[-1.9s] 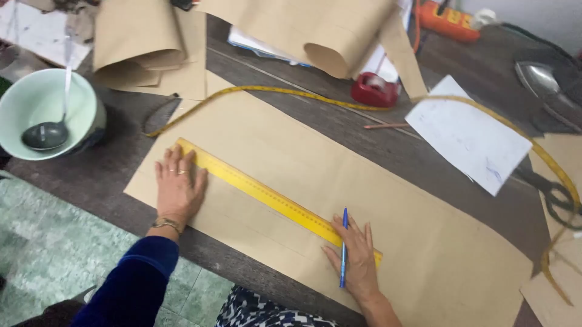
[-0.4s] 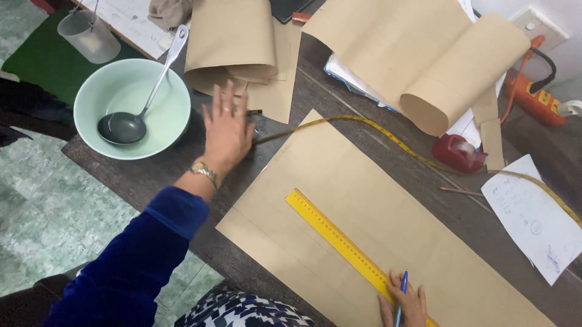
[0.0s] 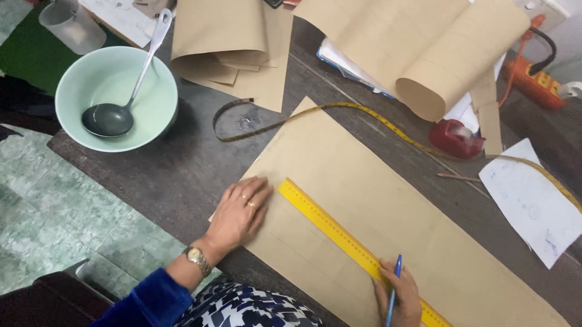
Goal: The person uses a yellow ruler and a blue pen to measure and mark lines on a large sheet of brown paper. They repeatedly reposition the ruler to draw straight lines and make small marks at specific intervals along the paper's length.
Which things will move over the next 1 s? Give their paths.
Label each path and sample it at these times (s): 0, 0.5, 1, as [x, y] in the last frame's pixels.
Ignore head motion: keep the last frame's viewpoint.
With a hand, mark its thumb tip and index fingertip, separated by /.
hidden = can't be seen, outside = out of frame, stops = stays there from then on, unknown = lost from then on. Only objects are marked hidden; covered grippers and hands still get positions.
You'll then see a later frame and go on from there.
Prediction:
blue pen: [393, 292] [409, 266] [361, 196]
yellow measuring tape: [464, 158] [474, 157] [447, 154]
left hand: [266, 205]/[271, 184] [258, 135]/[254, 124] [332, 178]/[333, 179]
right hand: [373, 282]/[381, 270] [407, 246]/[394, 234] [354, 209]/[353, 194]

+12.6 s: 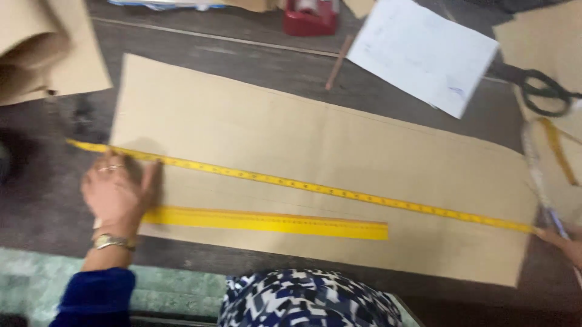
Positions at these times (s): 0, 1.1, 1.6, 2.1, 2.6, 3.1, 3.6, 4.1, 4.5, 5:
blue pen: [559, 227] [561, 230] [562, 228] [562, 229] outside [367, 186] [392, 185] [507, 222] outside [475, 252]
yellow measuring tape: [382, 201] [356, 198] [358, 197] [356, 197] [360, 200] [356, 195] [353, 193] [357, 195] [366, 80] [421, 31]
left hand: [156, 166]/[121, 158] [165, 165]/[122, 153] [165, 164]/[128, 152] [330, 223]/[340, 199] [335, 221]/[338, 199] [332, 217]/[338, 198] [332, 217]/[337, 199] [176, 175]/[168, 156] [152, 63]/[136, 49] [131, 200]/[111, 206]
right hand: [537, 232]/[542, 235] [537, 233]/[545, 241] [537, 230]/[541, 239] [538, 231]/[545, 243] [578, 213]/[574, 219] [355, 185]/[350, 183] [377, 183]/[375, 190] [503, 239]/[499, 230] [567, 154]/[580, 153] [475, 247]/[465, 231]

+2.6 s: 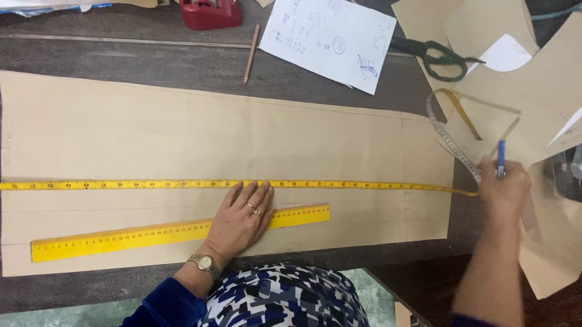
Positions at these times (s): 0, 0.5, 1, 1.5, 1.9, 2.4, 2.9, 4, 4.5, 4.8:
yellow ruler: [184, 233] [184, 233] [184, 233] [184, 233] [184, 233] [200, 229] [200, 224] [179, 191] stops
blue pen: [501, 160] [294, 170] [318, 165] [431, 179] [479, 90] [402, 212] [347, 227] [325, 201] stops
yellow measuring tape: [307, 184] [304, 181] [300, 179] [306, 180] [292, 67] [332, 13] stops
left hand: [273, 210]/[273, 188] [271, 207]/[274, 188] [271, 207]/[273, 188] [95, 196]/[83, 177] [28, 73]/outside [43, 235]/[19, 246] [39, 232]/[37, 240] [25, 197]/outside [23, 198]/outside [21, 199]/outside
right hand: [481, 161]/[479, 166] [281, 171]/[279, 171] [303, 166]/[304, 172] [430, 195]/[426, 188] [460, 110]/[470, 107] [401, 208]/[393, 195] [332, 228]/[333, 218] [306, 208]/[312, 197] stops

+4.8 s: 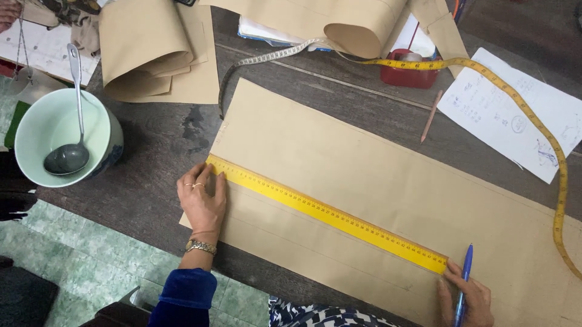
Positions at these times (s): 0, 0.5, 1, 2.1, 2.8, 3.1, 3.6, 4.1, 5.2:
yellow ruler: [322, 213] [321, 211] [316, 210] [304, 203] [308, 207] [317, 209] [298, 205] [307, 207] [383, 244]
blue pen: [464, 285] [462, 287] [462, 287] [463, 284] [468, 271] [276, 165] [229, 156] [469, 257] outside
left hand: [221, 174]/[210, 165] [220, 174]/[209, 164] [221, 173]/[208, 163] [256, 188]/[209, 166] [261, 188]/[209, 165] [266, 190]/[217, 167] [278, 197]/[217, 167] [278, 195]/[215, 167] [297, 207]/[288, 211]
right hand: [437, 282]/[445, 270] [439, 282]/[444, 273] [440, 283]/[445, 275] [441, 281]/[445, 272] [447, 263]/[447, 249] [267, 168]/[260, 161] [220, 160]/[216, 154] [456, 261]/[442, 247] [574, 318]/[570, 321]

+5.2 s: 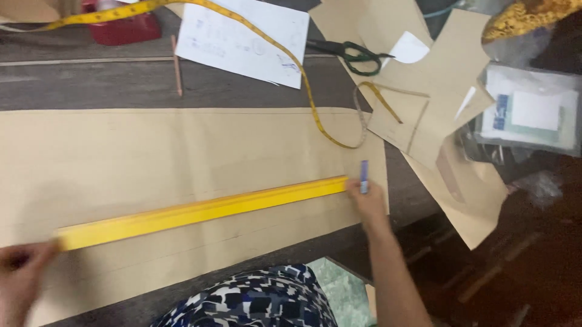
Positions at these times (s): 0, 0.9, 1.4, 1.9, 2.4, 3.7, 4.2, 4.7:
yellow ruler: [216, 209] [280, 188] stops
blue pen: [364, 177] [405, 174] [406, 174] [405, 174] [405, 175] [407, 174] [352, 164] [243, 187]
left hand: [83, 236]/[79, 246] [157, 212]/[153, 218] [163, 212]/[153, 218] [159, 212]/[155, 222] [159, 214]/[153, 225] [162, 214]/[154, 222] [215, 230]/[215, 219] [228, 222]/[219, 214]
right hand: [347, 182]/[349, 184] [385, 172]/[388, 172] [384, 175]/[391, 173] [385, 174]/[389, 174] [385, 175]/[389, 175] [386, 174]/[389, 173] [366, 152]/[334, 158] [227, 194]/[224, 189]

